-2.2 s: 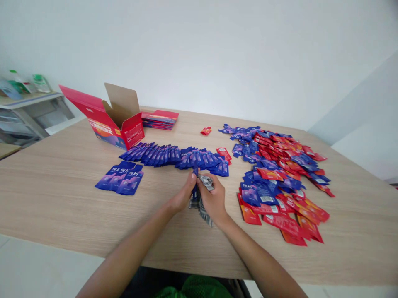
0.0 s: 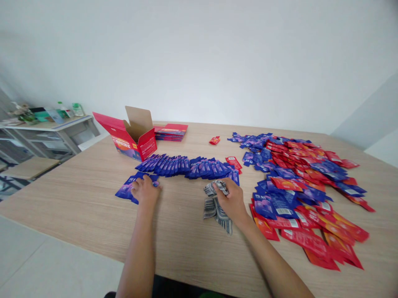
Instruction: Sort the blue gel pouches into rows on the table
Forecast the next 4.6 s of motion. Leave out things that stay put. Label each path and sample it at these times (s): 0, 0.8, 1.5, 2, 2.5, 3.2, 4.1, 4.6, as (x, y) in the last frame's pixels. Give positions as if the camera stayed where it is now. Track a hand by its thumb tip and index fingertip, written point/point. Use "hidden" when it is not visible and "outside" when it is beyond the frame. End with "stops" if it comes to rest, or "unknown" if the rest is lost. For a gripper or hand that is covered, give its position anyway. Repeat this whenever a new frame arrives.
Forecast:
gray striped cloth: (216, 206) (217, 202) (210, 198) (209, 197) (208, 197) (211, 212) (203, 207) (202, 209)
blue gel pouch: (150, 182) (148, 191) stops
blue gel pouch: (264, 207) (264, 207) (260, 203) (257, 200) (244, 185) (210, 186) (205, 184) (204, 183)
left hand: (159, 186)/(145, 179) (200, 188)/(197, 169) (200, 181)/(214, 187) (198, 181)/(212, 184) (192, 175)/(212, 181) (212, 188)/(212, 185) (194, 178)/(209, 174) (183, 177)/(208, 174)
right hand: (216, 184)/(215, 186) (222, 179)/(222, 186) (248, 174)/(250, 174) (248, 195)/(258, 186) (250, 168)/(248, 170) (220, 182)/(217, 175) (203, 195)/(202, 178) (202, 196)/(199, 181)

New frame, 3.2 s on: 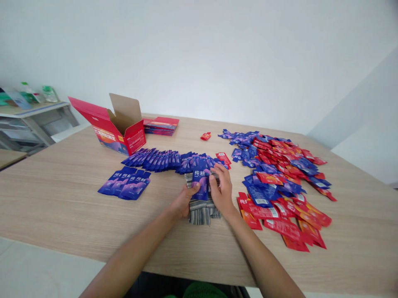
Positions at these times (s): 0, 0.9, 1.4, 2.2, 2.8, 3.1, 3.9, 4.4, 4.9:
gray striped cloth: (201, 207) (193, 202) (193, 204) (188, 193) (191, 198) (189, 191) (199, 204) (199, 205) (191, 194)
blue gel pouch: (201, 181) (197, 180) (197, 179) (191, 180) (195, 178) (192, 180) (207, 173) (205, 173) (187, 178)
left hand: (202, 183)/(202, 181) (185, 173)/(200, 170) (174, 173)/(199, 170) (166, 169)/(193, 167) (173, 171)/(198, 169) (165, 170)/(193, 167) (184, 176)/(209, 180) (180, 176)/(206, 176) (165, 173)/(193, 168)
right hand: (211, 177)/(208, 170) (194, 190)/(193, 173) (193, 191)/(190, 176) (191, 195)/(184, 183) (195, 191)/(188, 177) (194, 194)/(185, 181) (203, 181)/(213, 164) (203, 181)/(204, 169) (193, 190)/(189, 177)

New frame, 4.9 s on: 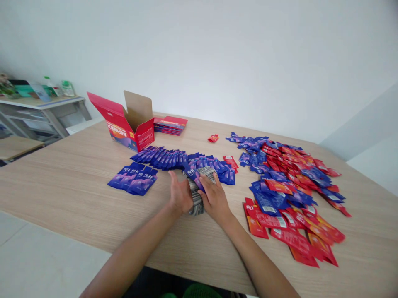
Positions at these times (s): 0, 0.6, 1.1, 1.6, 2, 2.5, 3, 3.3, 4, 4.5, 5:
gray striped cloth: (198, 195) (214, 181) (207, 178) (204, 175) (208, 177) (199, 184) (200, 189) (199, 190) (198, 188) (201, 193) (205, 198)
blue gel pouch: (195, 178) (201, 194) (199, 198) (197, 199) (201, 198) (206, 201) (223, 174) (214, 173) (215, 173) (214, 171) (216, 169)
left hand: (173, 171)/(201, 169) (181, 171)/(209, 174) (175, 170)/(205, 171) (173, 169)/(202, 169) (177, 171)/(206, 172) (171, 169)/(201, 168) (190, 172)/(204, 171) (193, 175)/(203, 174) (189, 171)/(201, 172) (197, 177)/(209, 179) (208, 184)/(215, 181)
right hand: (200, 191)/(197, 178) (191, 210)/(196, 194) (193, 212)/(191, 182) (192, 215)/(189, 185) (194, 212)/(192, 182) (201, 214)/(193, 195) (238, 172)/(227, 170) (228, 173)/(224, 174) (223, 174)/(221, 176) (223, 173)/(220, 177) (225, 174)/(223, 179)

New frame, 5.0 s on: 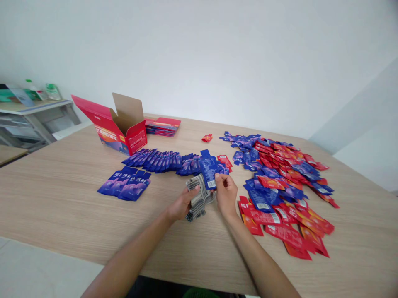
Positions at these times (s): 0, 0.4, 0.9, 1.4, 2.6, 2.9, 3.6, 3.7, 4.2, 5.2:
gray striped cloth: (198, 199) (195, 196) (194, 203) (197, 197) (196, 186) (190, 196) (188, 198) (188, 198) (192, 206) (185, 186)
blue gel pouch: (209, 170) (209, 171) (201, 174) (192, 183) (190, 191) (200, 178) (193, 178) (190, 182) (197, 186) (189, 199)
left hand: (201, 185)/(208, 182) (181, 175)/(204, 175) (192, 182)/(202, 178) (180, 178)/(201, 179) (175, 174)/(194, 176) (178, 173)/(197, 173) (178, 174)/(195, 173) (178, 173)/(193, 173) (185, 178)/(206, 182) (162, 170)/(192, 169)
right hand: (217, 174)/(216, 179) (211, 176)/(215, 181) (200, 187)/(198, 180) (197, 192)/(191, 183) (194, 194)/(192, 191) (204, 181)/(206, 178) (191, 193)/(196, 181) (189, 197)/(193, 184) (190, 198)/(194, 178) (187, 216)/(182, 191)

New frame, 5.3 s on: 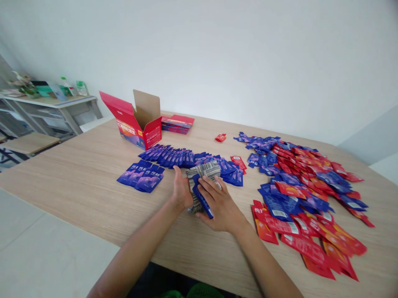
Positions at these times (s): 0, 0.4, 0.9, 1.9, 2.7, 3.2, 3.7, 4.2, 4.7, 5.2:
gray striped cloth: (199, 182) (214, 185) (201, 182) (206, 193) (207, 195) (207, 196) (207, 210) stops
blue gel pouch: (203, 197) (201, 197) (204, 201) (228, 177) (224, 174) (199, 181) (210, 184) (219, 176) (214, 180) (169, 160)
left hand: (177, 165)/(207, 168) (188, 171)/(216, 178) (187, 166)/(206, 167) (197, 172)/(216, 178) (199, 172)/(218, 176) (200, 176)/(208, 180) (207, 179)/(218, 184) (219, 188)/(220, 184) (213, 181)/(209, 187) (165, 162)/(166, 163)
right hand: (198, 214)/(195, 188) (199, 213)/(196, 183) (204, 208)/(194, 186) (232, 177)/(233, 163) (232, 173)/(230, 163) (206, 193)/(202, 180) (217, 187)/(211, 184) (223, 176)/(220, 176) (229, 177)/(214, 187) (207, 188)/(208, 191)

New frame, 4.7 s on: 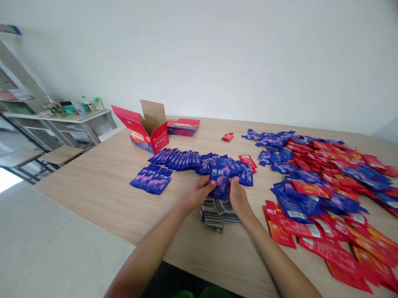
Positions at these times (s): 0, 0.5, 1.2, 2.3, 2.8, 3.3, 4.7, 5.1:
gray striped cloth: (216, 214) (216, 214) (216, 214) (221, 209) (221, 206) (222, 202) (215, 205) (208, 197)
blue gel pouch: (219, 180) (174, 162) (164, 180) stops
blue gel pouch: (290, 207) (290, 207) (290, 207) (278, 198) (262, 194) (255, 172) (216, 181) (215, 181)
left hand: (218, 181)/(215, 187) (171, 165)/(172, 165) (165, 174)/(158, 179) (218, 197)/(214, 194) (222, 189)/(217, 181) (218, 179)/(217, 185) (207, 175)/(221, 179) (200, 171)/(215, 173)
right hand: (234, 177)/(221, 188) (214, 188)/(216, 192) (230, 179)/(231, 183) (267, 194)/(286, 178) (258, 192)/(266, 180) (259, 166)/(252, 168) (215, 189)/(212, 183) (213, 192)/(211, 187)

